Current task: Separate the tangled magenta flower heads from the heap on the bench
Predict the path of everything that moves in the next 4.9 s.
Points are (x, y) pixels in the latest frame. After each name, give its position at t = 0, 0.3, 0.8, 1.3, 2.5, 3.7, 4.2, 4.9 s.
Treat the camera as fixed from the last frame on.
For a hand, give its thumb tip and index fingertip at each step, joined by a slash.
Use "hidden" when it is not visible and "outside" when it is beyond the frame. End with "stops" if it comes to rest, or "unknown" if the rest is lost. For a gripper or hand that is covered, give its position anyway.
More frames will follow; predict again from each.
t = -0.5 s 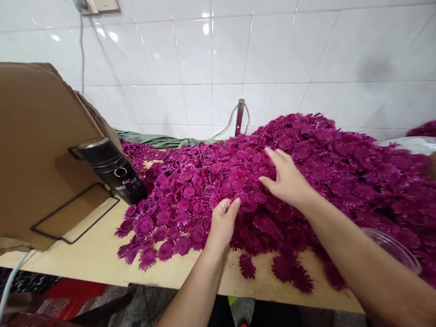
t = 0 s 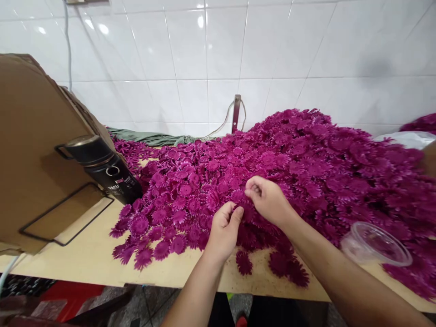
small stack of magenta flower heads: (236, 207) (233, 207) (236, 204) (232, 202) (240, 213) (227, 212) (240, 211) (232, 212)
left hand: (245, 206)/(239, 219) (244, 204)/(239, 209) (240, 198)/(234, 214) (241, 201)/(232, 216) (252, 211)/(242, 223) (240, 209)/(229, 221) (241, 206)/(237, 221) (242, 212)/(240, 211)
right hand: (250, 190)/(250, 192) (275, 163)/(271, 154) (242, 207)/(235, 210) (250, 187)/(246, 179) (264, 180)/(263, 184) (273, 171)/(269, 163) (240, 207)/(240, 214) (236, 217)/(234, 210)

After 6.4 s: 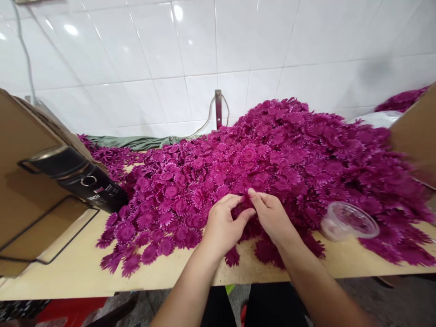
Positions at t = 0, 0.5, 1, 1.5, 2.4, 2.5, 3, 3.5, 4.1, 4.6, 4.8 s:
small stack of magenta flower heads: (246, 200) (247, 199) (285, 206) (291, 185) (285, 197) (289, 194) (302, 184) (310, 190) (257, 183) (268, 203) (259, 202)
left hand: (249, 208)/(251, 200) (243, 192)/(248, 193) (251, 146)/(248, 134) (296, 190)/(300, 181) (253, 149)/(252, 135) (266, 155)/(269, 148) (299, 180)/(308, 182) (251, 138)/(255, 126) (246, 171)/(247, 179) (238, 176)/(247, 165) (267, 209)/(269, 207)
right hand: (247, 192)/(253, 209) (245, 200)/(245, 211) (277, 209)/(272, 206) (295, 181)/(293, 194) (279, 196)/(272, 193) (282, 189)/(277, 194) (301, 183)/(293, 179) (303, 188)/(295, 186) (254, 182)/(255, 177) (258, 201)/(263, 200) (262, 193)/(265, 196)

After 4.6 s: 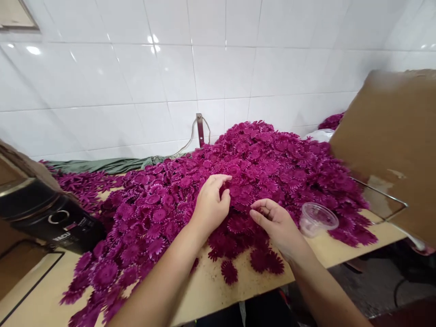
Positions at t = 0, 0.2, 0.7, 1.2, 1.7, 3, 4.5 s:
small stack of magenta flower heads: (257, 212) (249, 212) (251, 218) (246, 221) (261, 230) (234, 220) (217, 230)
left hand: (228, 191)/(235, 180) (257, 218)/(258, 216) (221, 192)/(222, 199) (244, 226)/(249, 220) (215, 202)/(214, 209) (237, 221)/(235, 234) (223, 229)/(220, 238)
right hand: (249, 211)/(252, 209) (251, 203)/(253, 206) (243, 221)/(244, 212) (247, 218)/(251, 218) (252, 225)/(252, 221) (237, 217)/(238, 223) (220, 236)/(218, 226)

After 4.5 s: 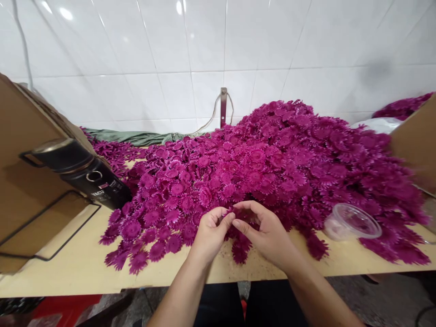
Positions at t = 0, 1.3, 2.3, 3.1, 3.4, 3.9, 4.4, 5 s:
small stack of magenta flower heads: (233, 213) (221, 213) (219, 216) (219, 212) (220, 218) (242, 211) (223, 216) (237, 227)
magenta flower head: hidden hidden hidden hidden hidden hidden (219, 215) (177, 200)
left hand: (240, 213)/(235, 221) (222, 210)/(222, 212) (221, 208)/(212, 220) (217, 208)/(217, 205) (223, 212)/(212, 220) (185, 198)/(186, 206) (221, 219)/(222, 213) (183, 196)/(180, 203)
right hand: (235, 220)/(233, 209) (224, 209)/(229, 218) (217, 217)/(219, 223) (232, 205)/(228, 206) (227, 212)/(223, 221) (232, 206)/(237, 211) (224, 208)/(232, 219) (228, 211)/(234, 229)

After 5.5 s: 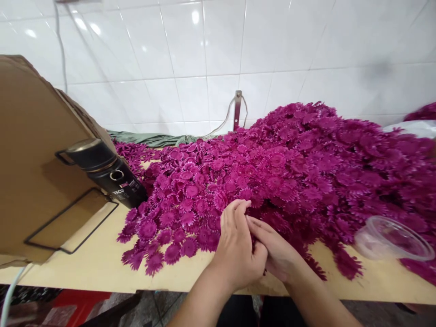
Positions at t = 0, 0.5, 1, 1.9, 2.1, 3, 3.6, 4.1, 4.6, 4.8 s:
small bunch of magenta flower heads: hidden hidden hidden hidden hidden (294, 168) (282, 167) (250, 169) (238, 171) (239, 173)
left hand: (253, 242)/(252, 206) (249, 213)/(256, 213) (244, 222)/(254, 216) (242, 225)/(255, 221) (237, 218)/(248, 214) (300, 173)/(294, 164) (295, 162)/(284, 170) (254, 160)/(248, 169) (243, 164)/(239, 172) (244, 166)/(240, 173)
right hand: (245, 218)/(238, 226) (293, 122)/(309, 108) (216, 177)/(221, 170) (223, 157)/(222, 160) (233, 143)/(230, 142) (298, 163)/(289, 172) (285, 168)/(278, 164) (268, 204)/(262, 164) (277, 201)/(261, 192) (282, 184)/(266, 177)

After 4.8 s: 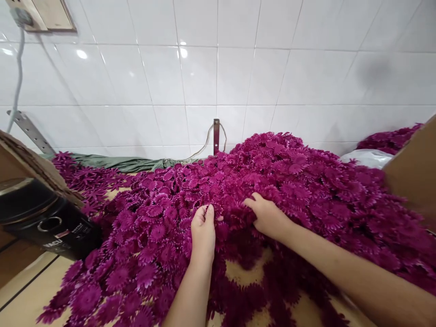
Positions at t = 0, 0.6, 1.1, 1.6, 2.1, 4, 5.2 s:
small bunch of magenta flower heads: (211, 211) (224, 213) (230, 216) (219, 208) (214, 208) (219, 211) (261, 245)
left hand: (216, 203)/(214, 209) (229, 210)/(229, 210) (231, 215)/(236, 215) (220, 207)/(222, 205) (218, 205)/(217, 204) (226, 206)/(222, 224) (276, 242)/(264, 253)
right hand: (259, 218)/(244, 209) (250, 147)/(243, 140) (230, 150)/(238, 140) (268, 246)/(243, 203) (287, 238)/(259, 209) (225, 172)/(235, 166) (271, 226)/(263, 221)

